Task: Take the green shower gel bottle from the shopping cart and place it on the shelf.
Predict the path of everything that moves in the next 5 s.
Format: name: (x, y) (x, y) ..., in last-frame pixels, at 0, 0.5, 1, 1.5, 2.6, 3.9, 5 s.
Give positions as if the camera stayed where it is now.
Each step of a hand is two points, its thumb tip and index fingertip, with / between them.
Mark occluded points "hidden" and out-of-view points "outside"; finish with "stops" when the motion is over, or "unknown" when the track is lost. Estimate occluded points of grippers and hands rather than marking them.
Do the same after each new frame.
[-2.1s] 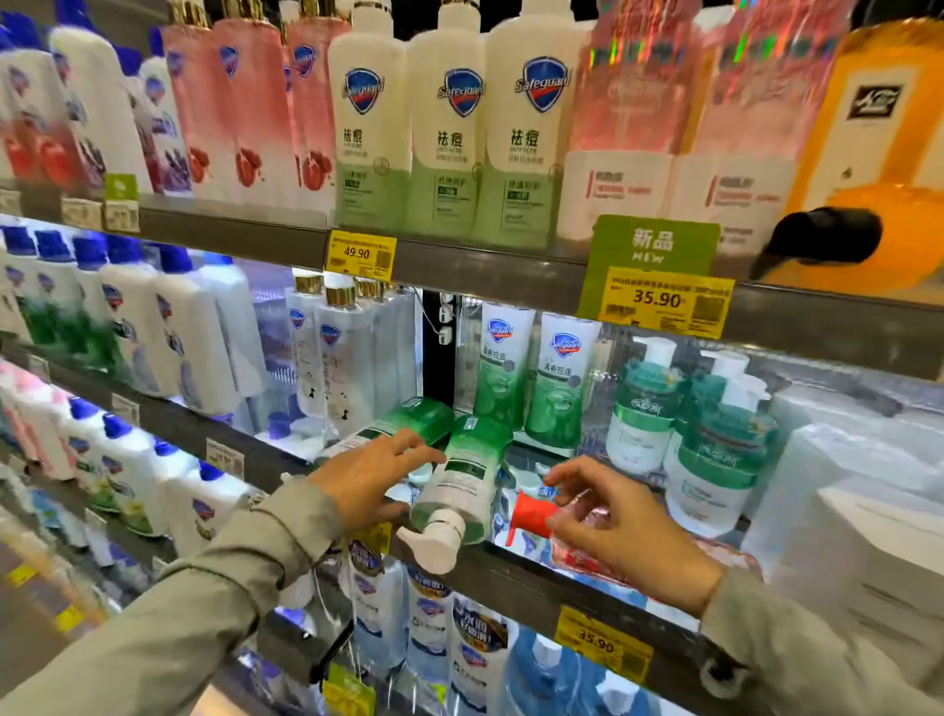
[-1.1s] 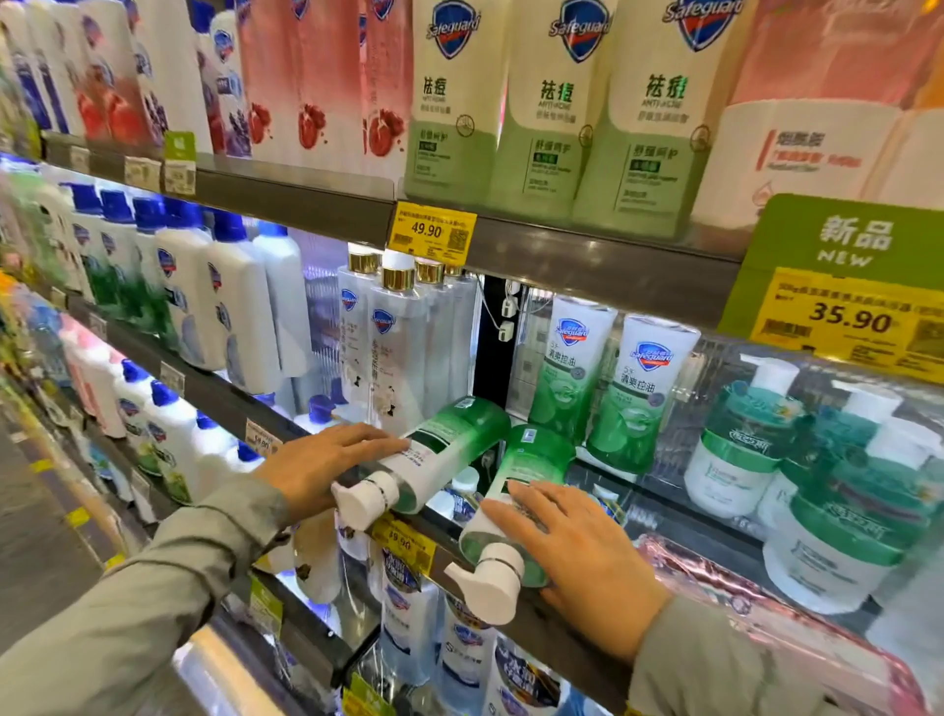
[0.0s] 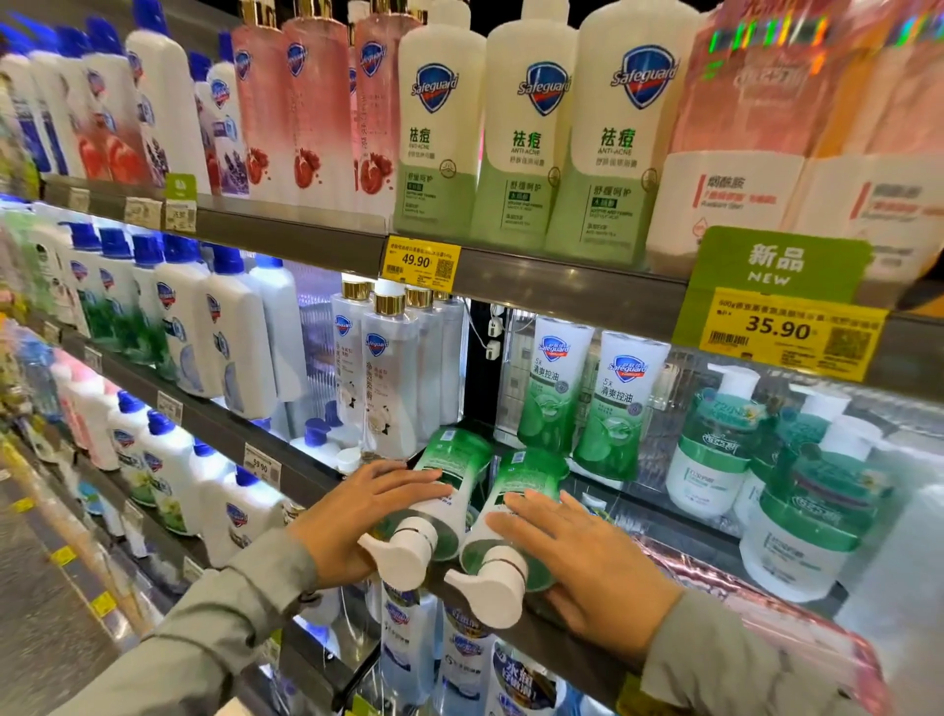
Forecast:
green and white pump bottle: (435, 493) (433, 460) (453, 431) (453, 434) (462, 399) (473, 385) (486, 375)
green and white pump bottle: (515, 518) (519, 495) (536, 477) (534, 476) (534, 425) (535, 405) (547, 393)
left hand: (408, 555)/(451, 482) (421, 460)/(410, 389) (441, 382)/(441, 361) (473, 468)/(450, 421) (484, 415)/(458, 400) (501, 410)/(450, 367) (503, 403)/(460, 356)
right hand: (536, 605)/(491, 522) (516, 528)/(514, 437) (553, 439)/(549, 398) (521, 496)/(545, 430) (526, 435)/(542, 394) (512, 432)/(541, 390) (533, 431)/(558, 404)

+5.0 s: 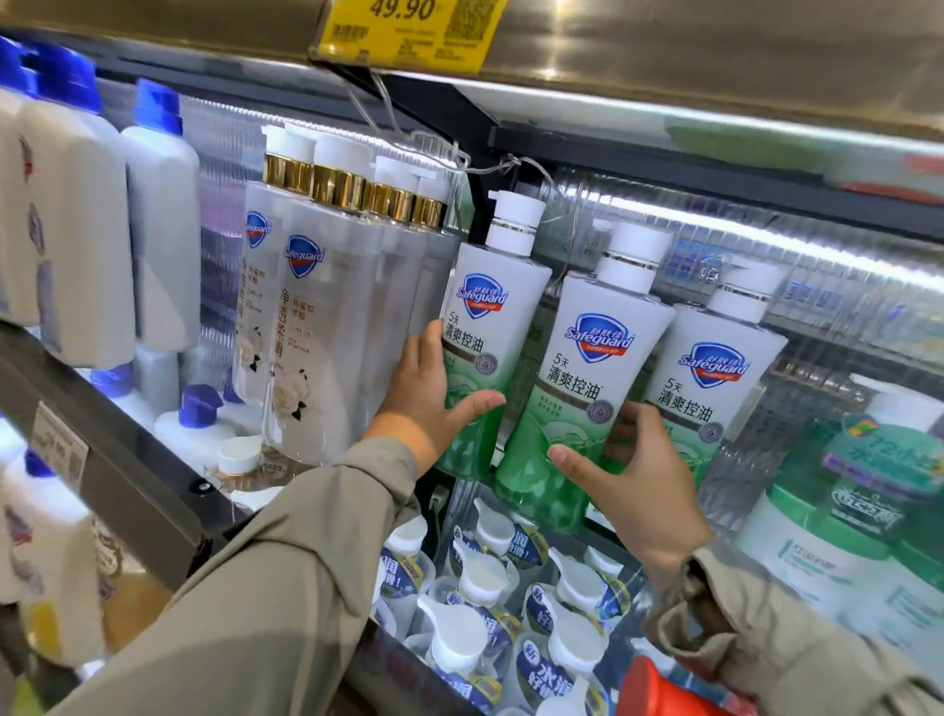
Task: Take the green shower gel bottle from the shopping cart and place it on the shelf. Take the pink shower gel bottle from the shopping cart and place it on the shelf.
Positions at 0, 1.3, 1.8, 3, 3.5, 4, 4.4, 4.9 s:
green and white pump bottle: (581, 387) (557, 392) stops
clear pink bottle with red pump: (671, 697) (671, 697) outside (722, 663) (796, 670) outside hidden hidden
left hand: (499, 397)/(442, 316) (501, 558)/(477, 467) outside/(645, 623) outside/(583, 619) outside unknown
right hand: (547, 446)/(592, 409) (590, 488)/(621, 464) outside/(819, 669) outside/(887, 671) outside unknown

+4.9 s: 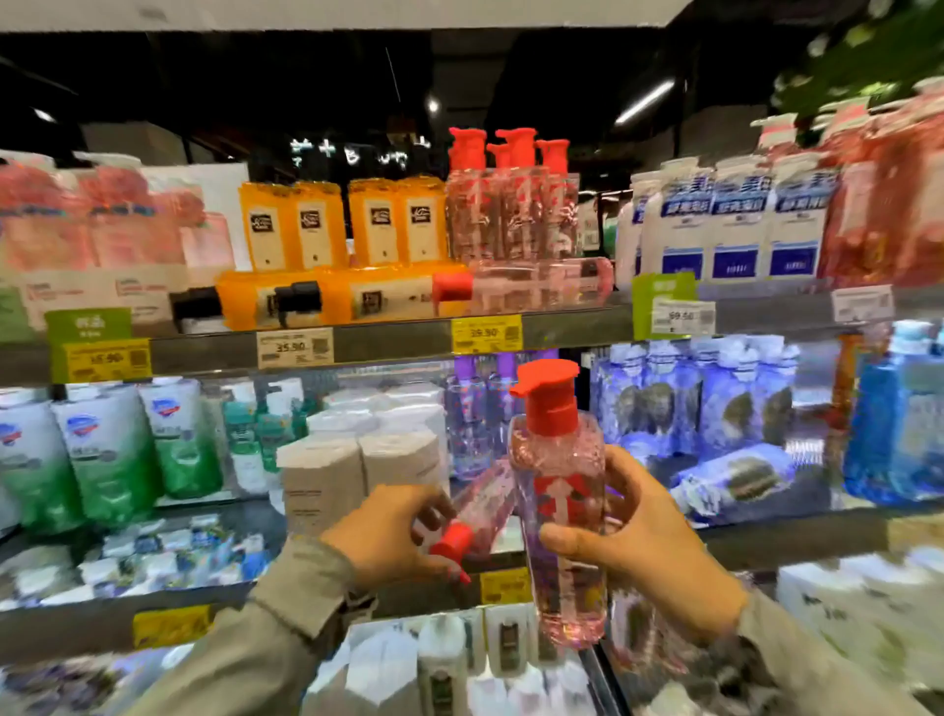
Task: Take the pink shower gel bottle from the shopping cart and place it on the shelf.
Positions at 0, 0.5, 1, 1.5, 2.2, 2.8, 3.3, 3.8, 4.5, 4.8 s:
clear pink bottle with red pump: (561, 509) (656, 402) (637, 287) (616, 230) (634, 212) (643, 176) (595, 221) (589, 222) (576, 228) (575, 227)
clear pink bottle with red pump: (527, 283) (527, 283) (527, 283) (527, 283) (538, 289) (509, 263) (507, 268) (503, 277) stops
left hand: (462, 565)/(459, 511) (560, 442)/(545, 397) (547, 291)/(541, 259) (540, 277)/(522, 250) (536, 301)/(520, 261) (508, 269)/(496, 225) (507, 275)/(488, 248) (499, 276)/(478, 259) (500, 279)/(480, 261) (506, 277)/(489, 254)
right hand: (542, 544)/(558, 462) (658, 419)/(645, 361) (631, 290)/(627, 257) (607, 219)/(605, 207) (638, 195)/(621, 188) (640, 152)/(626, 153) (583, 202)/(586, 190) (582, 216)/(574, 196) (567, 222)/(570, 201) (568, 221)/(569, 205)

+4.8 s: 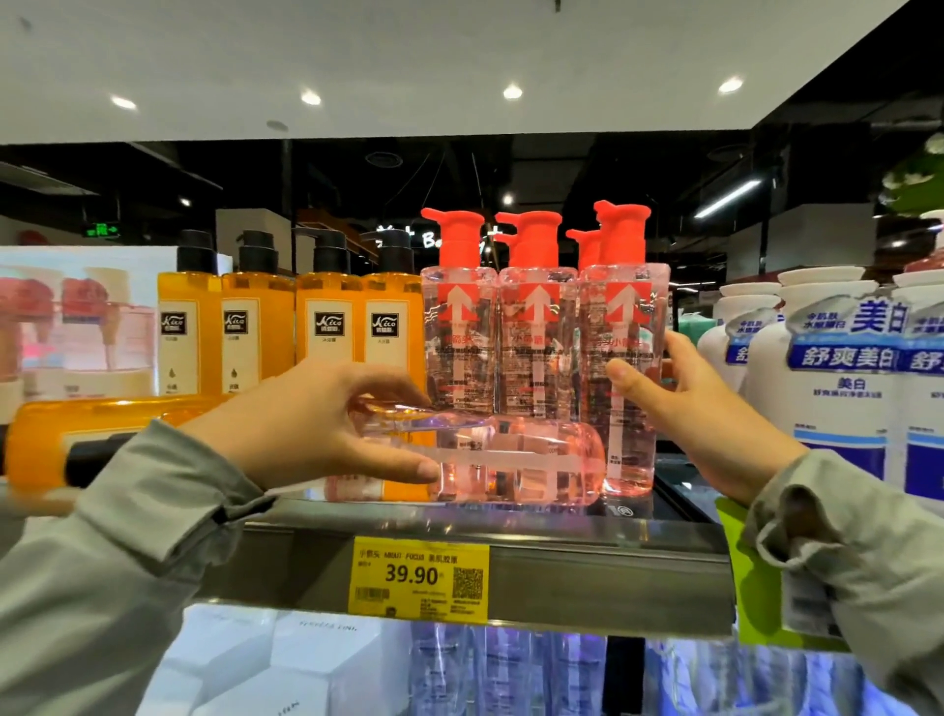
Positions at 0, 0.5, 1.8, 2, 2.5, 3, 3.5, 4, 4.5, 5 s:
clear pink bottle with red pump: (622, 363) (604, 269) stops
clear pink bottle with red pump: (472, 459) (455, 456) (498, 367) (542, 363) (609, 373) (626, 376) (647, 372) (645, 372) (641, 388) (641, 388)
left hand: (454, 478)/(450, 411) (362, 375)/(360, 375) (326, 409)/(332, 394) (399, 410)/(405, 392) (514, 435)/(500, 434) (523, 471)/(506, 465) (529, 489)/(516, 478) (481, 439)/(472, 416) (537, 529)/(515, 508) outside
right hand: (609, 354)/(615, 324) (576, 346)/(634, 282) (476, 384)/(473, 349) (553, 340)/(523, 348) (637, 313)/(605, 301) (627, 382)/(625, 318) (656, 372)/(630, 322) (667, 381)/(657, 337) (777, 480)/(742, 398) outside

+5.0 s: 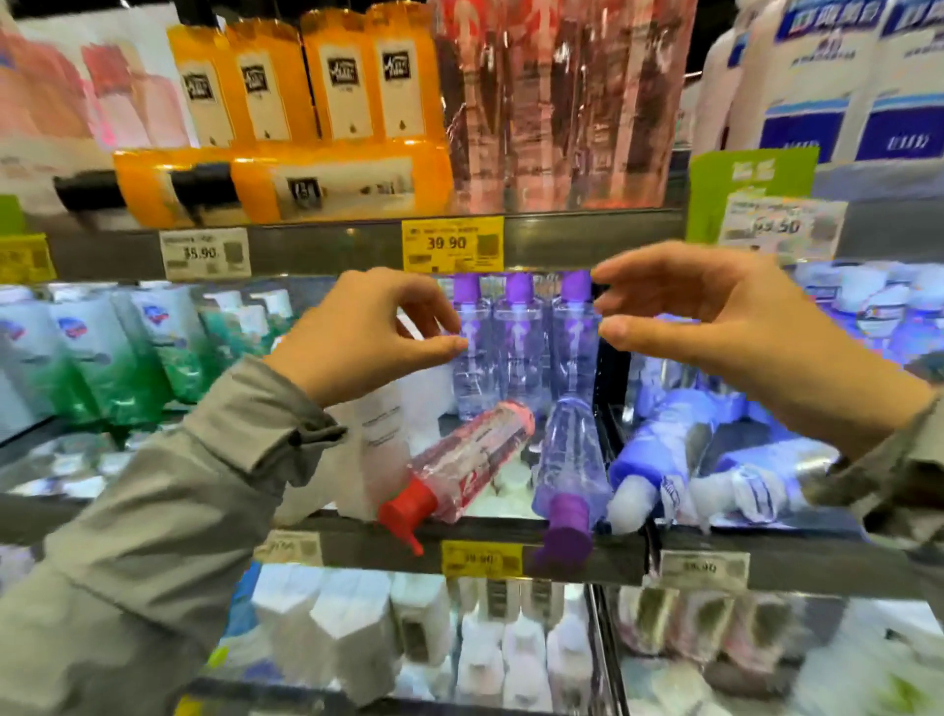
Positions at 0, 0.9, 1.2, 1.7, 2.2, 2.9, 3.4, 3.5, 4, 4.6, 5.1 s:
clear pink bottle with red pump: (465, 466) (458, 466) (453, 478) (459, 477) (458, 424) (478, 320) (536, 56) (557, 5) outside (555, 73) (554, 77)
left hand: (469, 342)/(457, 335) (374, 464)/(369, 445) (390, 453)/(389, 436) (392, 441)/(385, 431) (380, 451)/(379, 426) (377, 373)/(389, 342) (402, 135)/(417, 106) (412, 120)/(427, 97) (464, 149)/(470, 129) (466, 156)/(466, 154) (462, 155)/(465, 155)
right hand: (610, 337)/(589, 288) (465, 473)/(443, 427) (476, 484)/(432, 429) (475, 497)/(436, 439) (439, 460)/(443, 394) (415, 321)/(419, 263) outside outside outside outside (474, 70)/outside

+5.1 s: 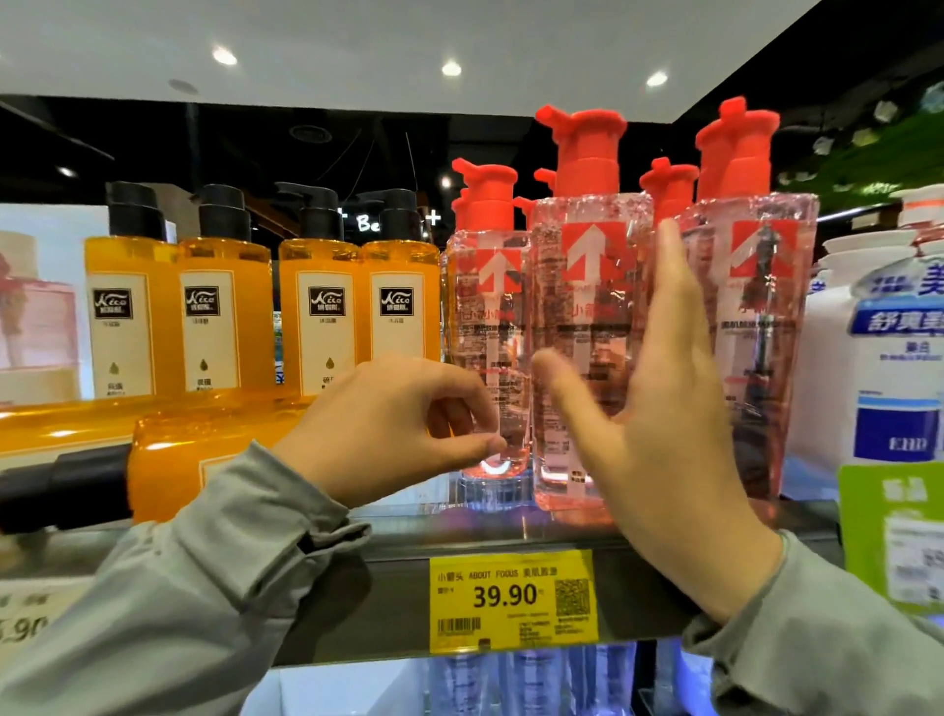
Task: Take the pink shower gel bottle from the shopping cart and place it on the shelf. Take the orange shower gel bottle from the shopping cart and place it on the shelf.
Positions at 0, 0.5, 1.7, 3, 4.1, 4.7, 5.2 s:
clear pink bottle with red pump: (587, 332) (597, 330) (567, 322) stops
orange bottle with black pump: (66, 443) (66, 443) (66, 443) (35, 460) outside outside (78, 331)
orange bottle with black pump: (214, 458) (214, 458) (214, 458) (140, 482) (140, 439) (167, 362) (254, 327)
left hand: (512, 444)/(500, 428) (512, 446)/(499, 435) (55, 555)/(20, 526) outside/(8, 384) outside outside (30, 167)/outside
right hand: (538, 349)/(643, 225) (555, 372)/(625, 243) (298, 508)/(284, 403) (194, 548)/(218, 396) (182, 505)/(235, 363) (168, 414)/(271, 310) (251, 260)/(318, 303)

